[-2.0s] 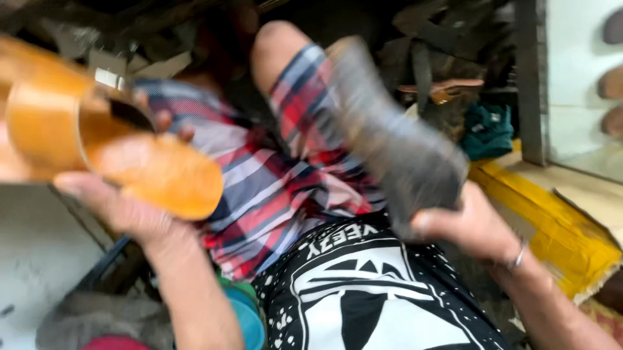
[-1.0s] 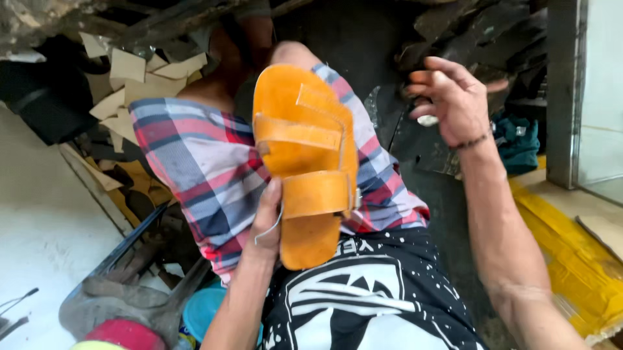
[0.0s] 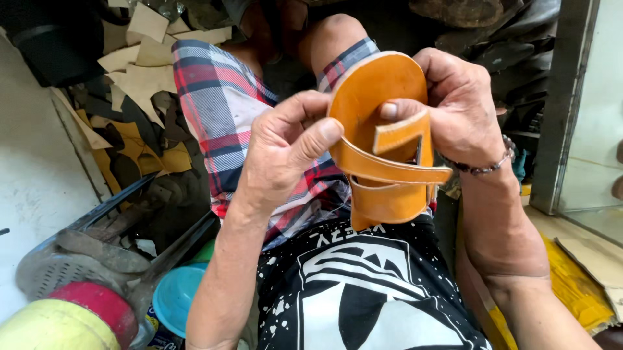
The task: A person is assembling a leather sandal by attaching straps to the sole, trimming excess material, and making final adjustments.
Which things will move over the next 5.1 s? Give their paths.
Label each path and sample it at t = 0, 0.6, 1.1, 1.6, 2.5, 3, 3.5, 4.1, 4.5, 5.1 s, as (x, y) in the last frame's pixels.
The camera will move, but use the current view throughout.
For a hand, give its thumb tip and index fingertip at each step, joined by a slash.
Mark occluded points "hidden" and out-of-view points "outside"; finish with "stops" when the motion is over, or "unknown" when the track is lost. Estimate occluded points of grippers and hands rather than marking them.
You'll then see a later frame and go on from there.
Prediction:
orange leather sandal: (383, 138) (381, 162) (383, 164) (375, 184) (382, 184) (351, 148) (355, 144) (351, 144) (355, 130) (354, 125)
left hand: (336, 128)/(346, 105) (328, 135)/(342, 123) (332, 133)/(348, 131) (337, 178)/(348, 145) (337, 167)/(355, 138) (319, 133)/(322, 116) (313, 125)/(308, 110) (311, 124)/(306, 114) (333, 95)/(322, 100) (319, 90)/(328, 82)
right hand: (381, 108)/(407, 96) (370, 132)/(410, 113) (375, 132)/(413, 109) (369, 164)/(402, 126) (372, 170)/(395, 112) (336, 109)/(328, 86) (337, 125)/(337, 78) (334, 115)/(344, 72) (338, 89)/(361, 54) (359, 124)/(369, 105)

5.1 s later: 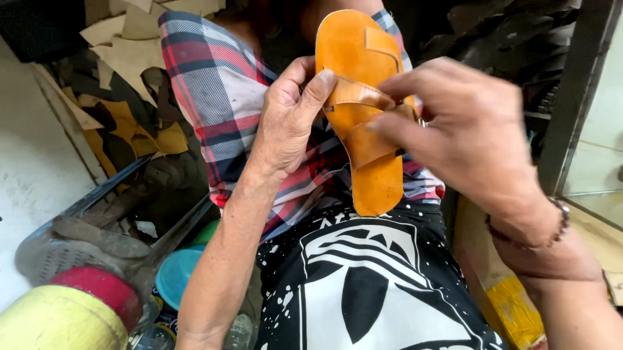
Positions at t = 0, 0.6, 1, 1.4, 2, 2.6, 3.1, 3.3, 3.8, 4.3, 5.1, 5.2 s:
orange leather sandal: (366, 113) (367, 115) (369, 118) (369, 120) (388, 126) (385, 125) (386, 132) (384, 129) (373, 116) (364, 113) (359, 109) (360, 107)
left hand: (328, 73)/(337, 62) (330, 78)/(343, 66) (328, 122)/(331, 105) (333, 175)/(337, 180) (116, 195)/(121, 185) (350, 97)/(359, 78) (348, 114)/(356, 102) (343, 112)/(350, 101) (331, 97)/(340, 87) (317, 93)/(325, 84) (314, 87)/(321, 83) (314, 87)/(321, 84)
right hand: (373, 112)/(384, 91) (371, 100)/(366, 77) (354, 63)/(377, 77) (358, 66)/(382, 83) (403, 57)/(429, 87) (394, 97)/(415, 71) (408, 131)/(393, 118) (389, 118)/(385, 114) (378, 107)/(382, 105) (371, 101)/(370, 101) (366, 87)/(370, 88) (365, 86)/(369, 89)

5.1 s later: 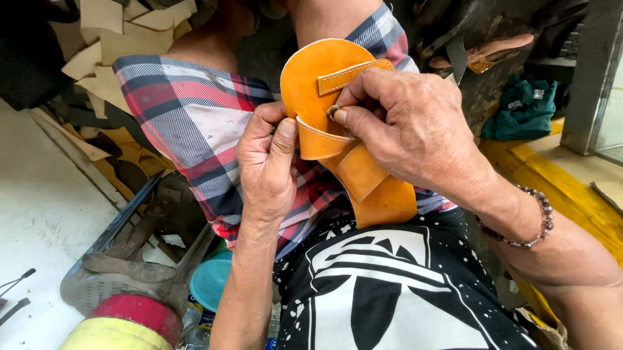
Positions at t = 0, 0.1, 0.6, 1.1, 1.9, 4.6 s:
orange leather sandal: (343, 134) (343, 133) (343, 132) (347, 138) (351, 166) (215, 164)
left hand: (289, 122)/(297, 112) (288, 122)/(297, 113) (291, 125)/(299, 115) (296, 133)/(301, 129) (326, 172)/(315, 117) (164, 137)/(177, 125)
right hand: (347, 109)/(351, 108) (345, 109)/(350, 111) (344, 112)/(350, 111) (339, 122)/(341, 126) (344, 155)/(345, 153) outside

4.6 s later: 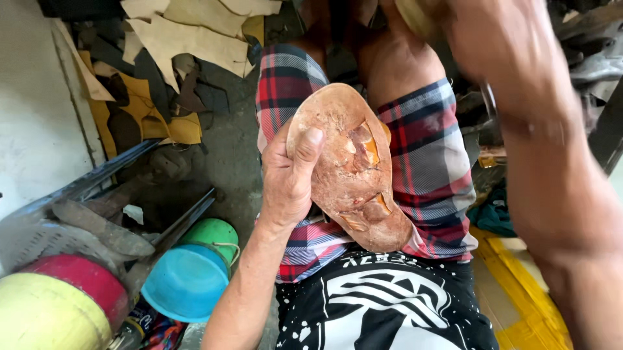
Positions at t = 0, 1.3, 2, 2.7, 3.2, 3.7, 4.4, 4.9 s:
orange leather sandal: (349, 167) (360, 171) (369, 171) (374, 176) (368, 176) (321, 208) (411, 221) (418, 203)
wooden-handled knife: (415, 16) (413, 159) (420, 149) (426, 166) hidden hidden hidden hidden
left hand: (317, 126)/(325, 120) (338, 137)/(342, 126) (346, 138)/(347, 145) (352, 141)/(350, 146) (342, 140)/(347, 123) (249, 123)/(306, 100) (384, 200)/(381, 118) (364, 145)/(389, 150)
right hand: (431, 2)/outside (398, 163)/(406, 152) (408, 158)/(419, 145) (419, 162)/(434, 153) outside (357, 28)/(362, 5) (449, 199)/(410, 171) (425, 170)/(436, 86)

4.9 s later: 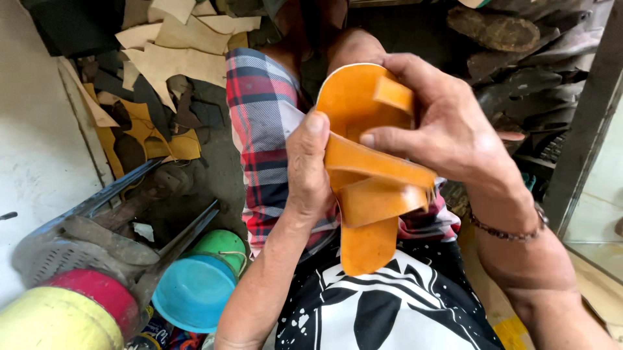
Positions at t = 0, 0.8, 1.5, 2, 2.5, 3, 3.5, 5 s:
orange leather sandal: (372, 167) (378, 143) (371, 154) (367, 156) (367, 150) (360, 144) (372, 149) (383, 150)
left hand: (317, 120)/(344, 123) (338, 110)/(349, 97) (332, 120)/(346, 121) (331, 119)/(346, 119) (328, 116)/(339, 125) (318, 104)/(335, 108) (333, 110)/(348, 113) (346, 128)/(357, 115)
right hand: (368, 132)/(372, 58) (382, 109)/(399, 73) (363, 129)/(379, 84) (368, 133)/(377, 95) (366, 123)/(379, 88) (376, 144)/(390, 133) (387, 178)/(381, 150) (396, 132)/(386, 122)

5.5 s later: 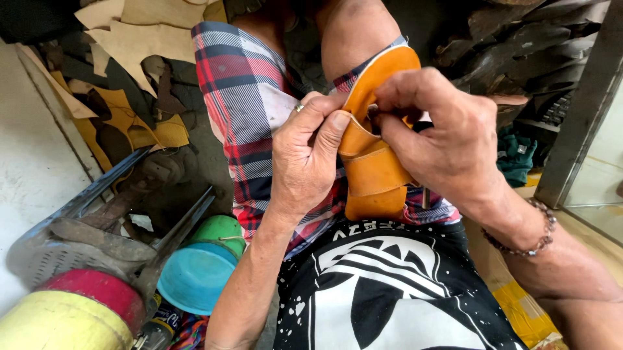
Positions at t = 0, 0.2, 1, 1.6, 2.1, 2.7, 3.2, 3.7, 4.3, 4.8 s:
orange leather sandal: (378, 136) (377, 136) (393, 121) (389, 118) (437, 142) (464, 143) (456, 145) (451, 148) (445, 153) (379, 141)
left hand: (341, 112)/(349, 101) (339, 112)/(345, 106) (356, 99)/(361, 94) (353, 96)/(358, 94) (420, 127)/(420, 102) (458, 149)/(442, 97) (434, 129)/(428, 93) (430, 131)/(417, 97) (420, 126)/(419, 97) (345, 109)/(358, 100)
right hand: (392, 109)/(385, 96) (386, 108)/(386, 92) (399, 94)/(439, 54) (388, 99)/(408, 66) (438, 117)/(459, 81) (493, 164)/(523, 84) (490, 158)/(493, 74) (488, 161)/(475, 71) (498, 108)/(443, 73) (402, 146)/(374, 128)

